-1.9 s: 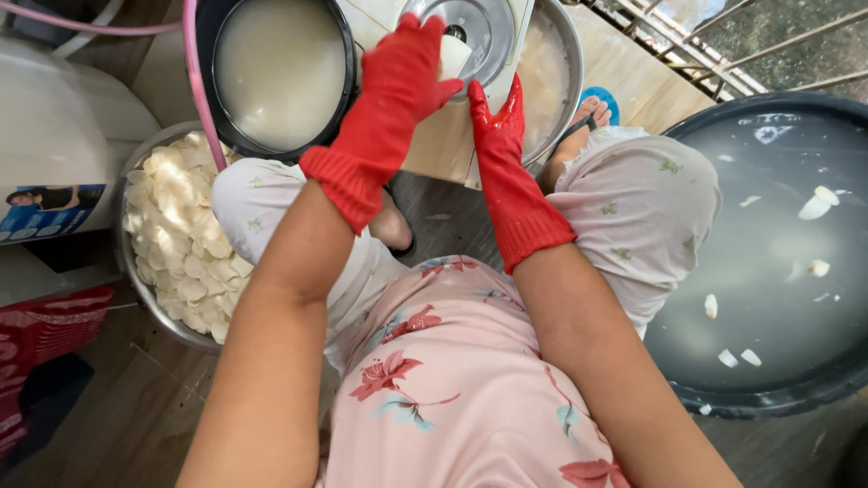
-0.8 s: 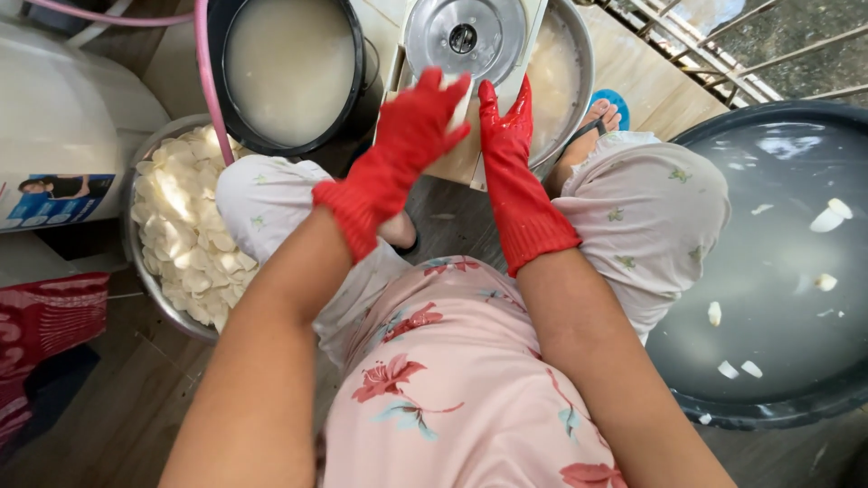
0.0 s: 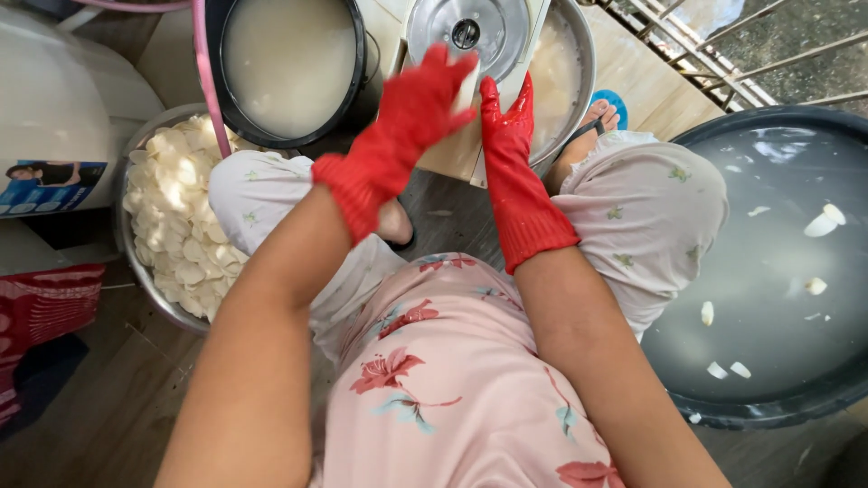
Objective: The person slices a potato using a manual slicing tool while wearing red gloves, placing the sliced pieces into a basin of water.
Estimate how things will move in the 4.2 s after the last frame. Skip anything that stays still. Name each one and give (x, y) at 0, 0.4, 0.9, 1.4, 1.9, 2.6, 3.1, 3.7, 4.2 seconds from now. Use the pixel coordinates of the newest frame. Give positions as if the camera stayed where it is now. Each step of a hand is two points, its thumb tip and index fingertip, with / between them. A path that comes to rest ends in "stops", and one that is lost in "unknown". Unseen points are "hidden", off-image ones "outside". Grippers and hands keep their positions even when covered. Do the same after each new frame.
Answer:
peeled white potato chunk: (464, 84) (469, 46) (468, 49) (468, 52) (469, 49) (450, 113) (454, 104) (443, 133) (443, 132)
left hand: (476, 107)/(470, 55) (487, 73)/(471, 24) (487, 78)/(467, 26) (488, 80)/(468, 21) (488, 75)/(465, 22) (462, 137)/(452, 86) (464, 126)/(450, 78) (456, 158)/(444, 114) (455, 158)/(442, 111)

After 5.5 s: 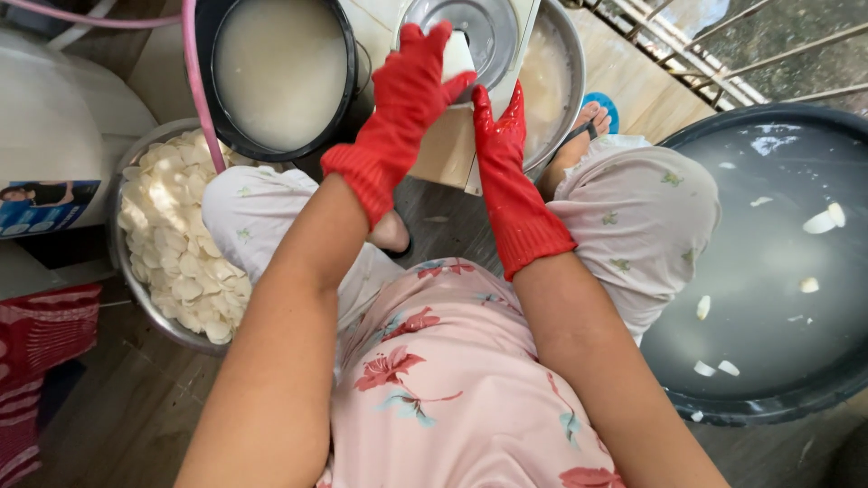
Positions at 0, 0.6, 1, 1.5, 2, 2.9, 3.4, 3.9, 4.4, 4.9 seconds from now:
peeled white potato chunk: (456, 58) (453, 70) (452, 91) (450, 97) (447, 102) (453, 107) (445, 141) (450, 146) (450, 111) (456, 74)
left hand: (475, 73)/(442, 31) (474, 87)/(440, 51) (470, 110)/(438, 64) (466, 115)/(433, 73) (466, 119)/(431, 79) (449, 130)/(440, 90) (460, 163)/(427, 111) (468, 163)/(436, 117) (469, 123)/(440, 87) (476, 86)/(448, 51)
right hand: (480, 88)/(516, 76) (482, 89)/(517, 79) (482, 91)/(513, 80) (482, 89)/(514, 79) (487, 92)/(513, 83) (479, 120)/(471, 88) (480, 143)/(460, 131) (482, 95)/(525, 81) (480, 89)/(520, 81) (476, 90)/(514, 80)

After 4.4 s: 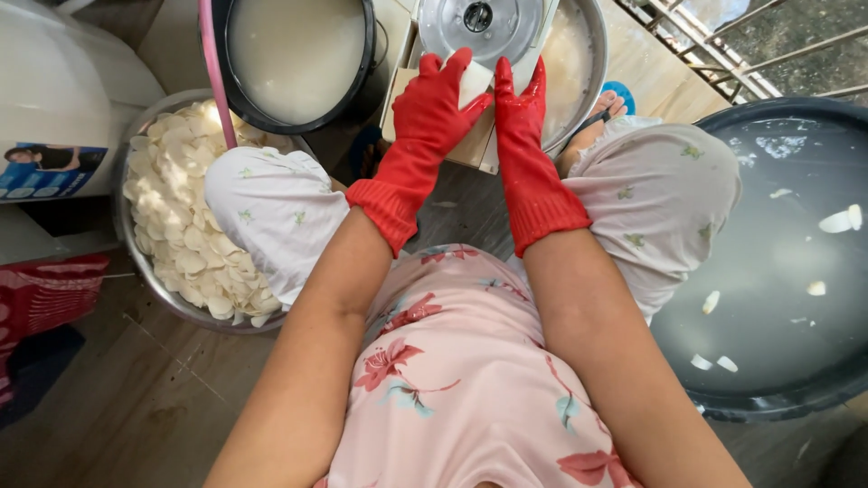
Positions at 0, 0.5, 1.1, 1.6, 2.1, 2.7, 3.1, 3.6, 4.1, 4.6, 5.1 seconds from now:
peeled white potato chunk: (471, 83) (478, 45) (470, 37) (468, 46) (442, 46) (466, 81) (451, 117) (454, 110) (456, 99) (461, 77) (464, 33)
left hand: (489, 96)/(462, 56) (498, 57)/(472, 19) (488, 48)/outside (487, 54)/outside (441, 24)/(437, 14) (485, 96)/(465, 48) (468, 137)/(451, 92) (470, 132)/(453, 86) (472, 120)/(458, 71) (479, 91)/(464, 42) (483, 41)/outside

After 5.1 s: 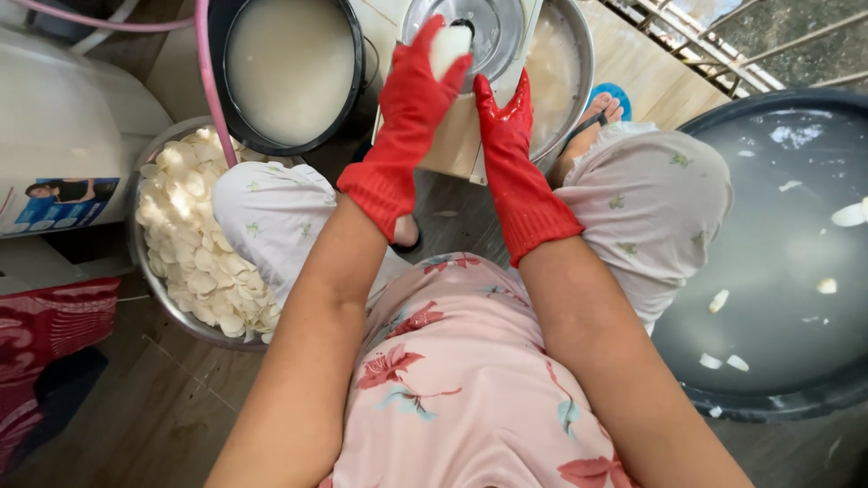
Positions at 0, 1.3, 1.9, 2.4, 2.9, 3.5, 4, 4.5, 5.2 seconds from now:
peeled white potato chunk: (449, 50) (362, 97) (366, 103) (364, 109) (363, 113) (349, 124) (336, 124) (367, 141) (436, 127)
handful of potato slices: hidden hidden hidden (509, 119) (528, 110) (541, 98) (526, 79) hidden hidden
left hand: (467, 57)/(433, 19) (353, 98)/(355, 88) (358, 101)/(360, 97) (356, 108)/(357, 103) (354, 112)/(356, 102) (336, 126)/(341, 108) (328, 125)/(330, 108) (355, 141)/(361, 120) (454, 137)/(420, 106)
right hand: (479, 77)/(525, 68) (467, 102)/(486, 60) (488, 65)/(502, 41) (502, 80)/(502, 83) (523, 97)/(556, 89) (542, 102)/(572, 71) (544, 89)/(574, 30) (517, 83)/(558, 49) (478, 108)/(526, 94)

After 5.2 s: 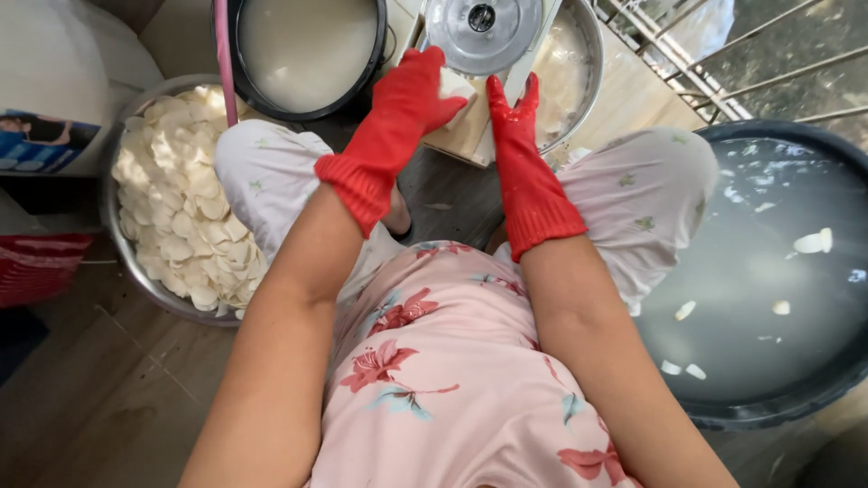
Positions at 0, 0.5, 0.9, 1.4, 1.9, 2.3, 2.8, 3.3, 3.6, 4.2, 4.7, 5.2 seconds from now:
peeled white potato chunk: (452, 89) (447, 90) (475, 9) (473, 23) (459, 60) (473, 10) (472, 8) (470, 5) (446, 76) (455, 49) (455, 61) (477, 25)
left hand: (469, 101)/(438, 67) (463, 104)/(436, 71) (493, 16)/outside (493, 31)/outside (476, 69)/(450, 37) (490, 14)/outside (489, 13)/outside (488, 12)/outside (465, 84)/(433, 55) (474, 55)/(443, 20) (476, 66)/(445, 31) (483, 55)/outside
right hand: (493, 77)/(535, 74) (488, 53)/(544, 48) stops

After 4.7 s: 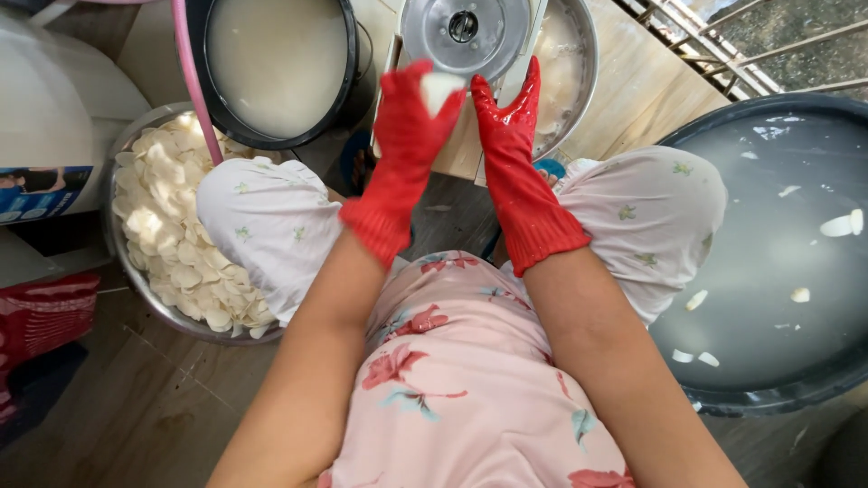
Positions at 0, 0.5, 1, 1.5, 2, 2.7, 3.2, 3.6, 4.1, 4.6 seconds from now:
peeled white potato chunk: (439, 92) (461, 49) (444, 137) (447, 112) (451, 99) (445, 132) (447, 98) (455, 57) (440, 143) (444, 120)
left hand: (463, 94)/(426, 63) (471, 79)/(469, 10) (464, 157)/(437, 110) (468, 135)/(444, 89) (472, 121)/(447, 68) (467, 152)/(448, 104) (470, 120)/(442, 69) (484, 73)/(440, 32) (461, 168)/(439, 120) (467, 139)/(440, 92)

